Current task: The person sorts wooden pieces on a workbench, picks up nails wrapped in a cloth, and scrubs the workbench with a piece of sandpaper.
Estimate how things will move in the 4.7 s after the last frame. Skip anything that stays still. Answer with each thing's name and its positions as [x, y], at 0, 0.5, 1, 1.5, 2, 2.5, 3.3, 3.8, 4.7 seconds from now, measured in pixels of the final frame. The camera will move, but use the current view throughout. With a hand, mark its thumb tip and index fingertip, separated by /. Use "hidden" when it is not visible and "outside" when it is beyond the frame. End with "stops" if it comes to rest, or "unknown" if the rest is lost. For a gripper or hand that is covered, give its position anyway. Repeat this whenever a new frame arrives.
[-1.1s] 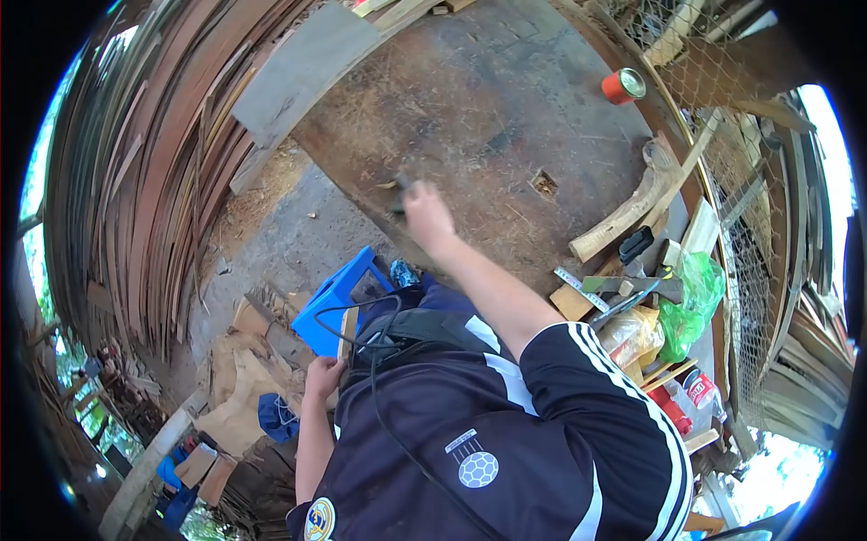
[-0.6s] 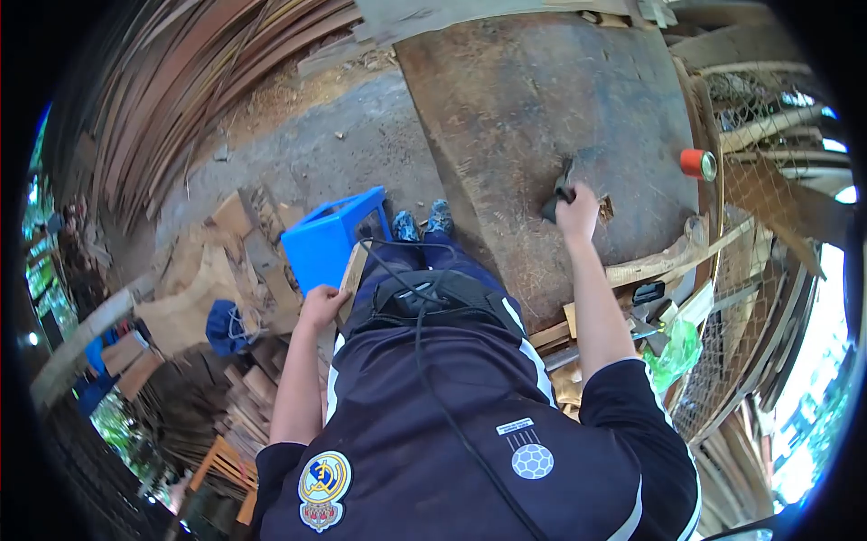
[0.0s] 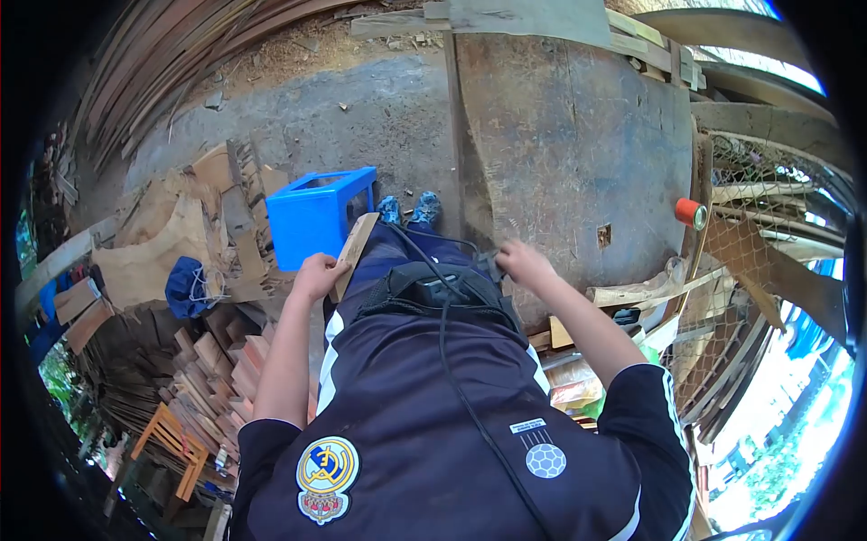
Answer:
dark folded sandpaper: [490, 264] [445, 153] [504, 177] [551, 223] [638, 246] [549, 137] [471, 145] [551, 246] [610, 318]
short pale wooden slat: [354, 253] [343, 258] [344, 252] [357, 236] [361, 236] [359, 257] [345, 254] [365, 225] [363, 202]
left hand: [348, 264]/[336, 268] [339, 270]/[332, 277] [339, 266]/[333, 273] [349, 250]/[340, 260] [348, 259]/[336, 268] [351, 278]/[333, 288] [339, 273]/[329, 279] [346, 245]/[333, 250] [348, 213]/[336, 209]
right hand: [502, 266]/[496, 260] [459, 156]/[447, 145] [514, 190]/[510, 176] [551, 237]/[558, 222] [643, 251]/[644, 246] [560, 156]/[566, 141] [488, 144]/[485, 140] [542, 252]/[551, 241] [594, 322]/[603, 321]

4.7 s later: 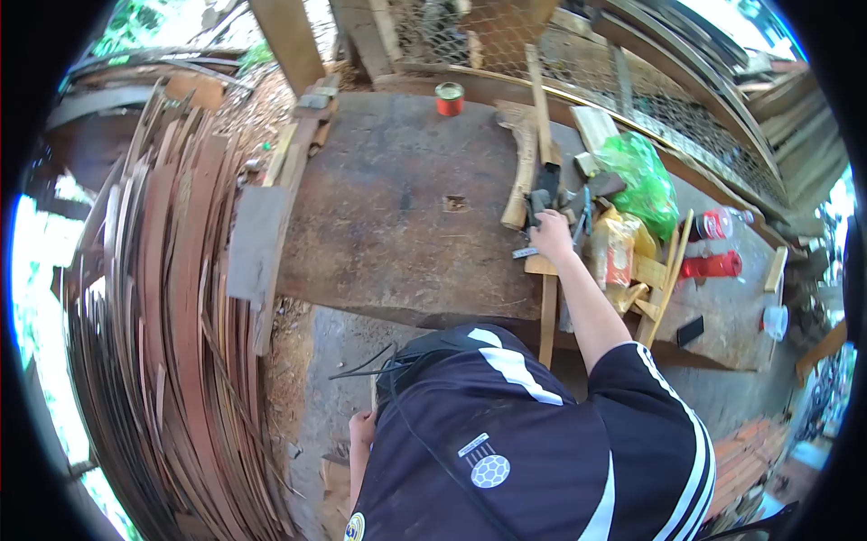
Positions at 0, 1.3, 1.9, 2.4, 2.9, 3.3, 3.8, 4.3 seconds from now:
short pale wooden slat: [374, 395] [451, 336] [552, 294] [539, 209] stops
left hand: [375, 409]/[372, 415] [444, 359]/[433, 357] [549, 306]/[541, 322] [539, 231]/[527, 224] [581, 170]/[573, 164] [531, 302]/[518, 307] [499, 346]/[488, 342] [577, 314]/[563, 310]
right hand: [534, 228]/[538, 216] [585, 411]/[584, 404] [603, 462]/[601, 460] [623, 469]/[623, 465] [559, 499]/[557, 500] [607, 457]/[606, 456] [618, 438]/[615, 441] [587, 484]/[584, 483]

